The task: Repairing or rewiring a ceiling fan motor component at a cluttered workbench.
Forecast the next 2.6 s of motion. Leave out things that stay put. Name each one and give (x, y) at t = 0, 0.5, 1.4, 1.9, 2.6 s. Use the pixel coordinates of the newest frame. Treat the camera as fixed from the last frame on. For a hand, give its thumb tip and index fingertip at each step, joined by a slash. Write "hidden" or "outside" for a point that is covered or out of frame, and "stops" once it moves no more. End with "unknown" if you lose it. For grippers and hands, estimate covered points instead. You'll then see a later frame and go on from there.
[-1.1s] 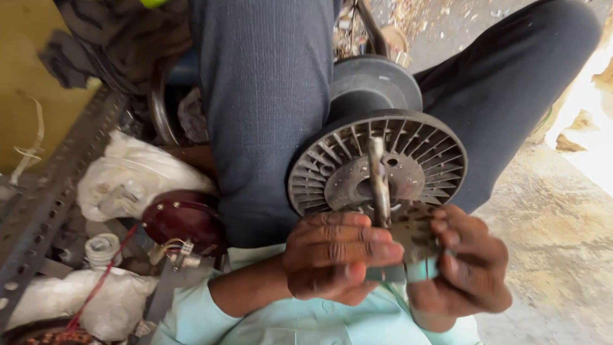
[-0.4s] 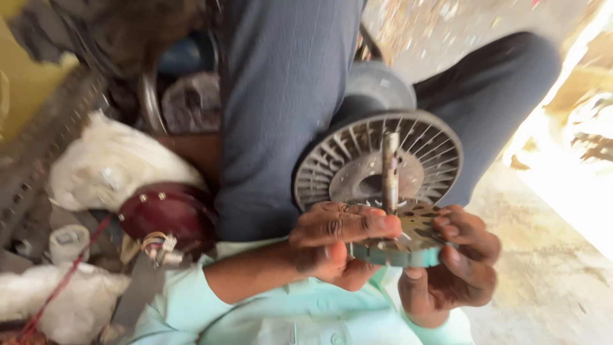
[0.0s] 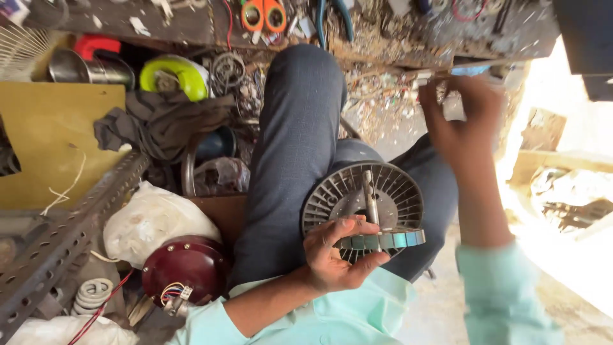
small white insulation paper piece: hidden hidden (374, 318) (365, 333) (372, 332)
left hand: (381, 253)/(351, 216) (375, 257)/(347, 219) (378, 338)/(371, 326) (362, 339)/(361, 334) (369, 336)/(369, 341)
right hand: (423, 93)/(432, 89) (394, 9)/outside (375, 317)/(383, 307) (362, 334)/(376, 333) (373, 329)/(381, 334)

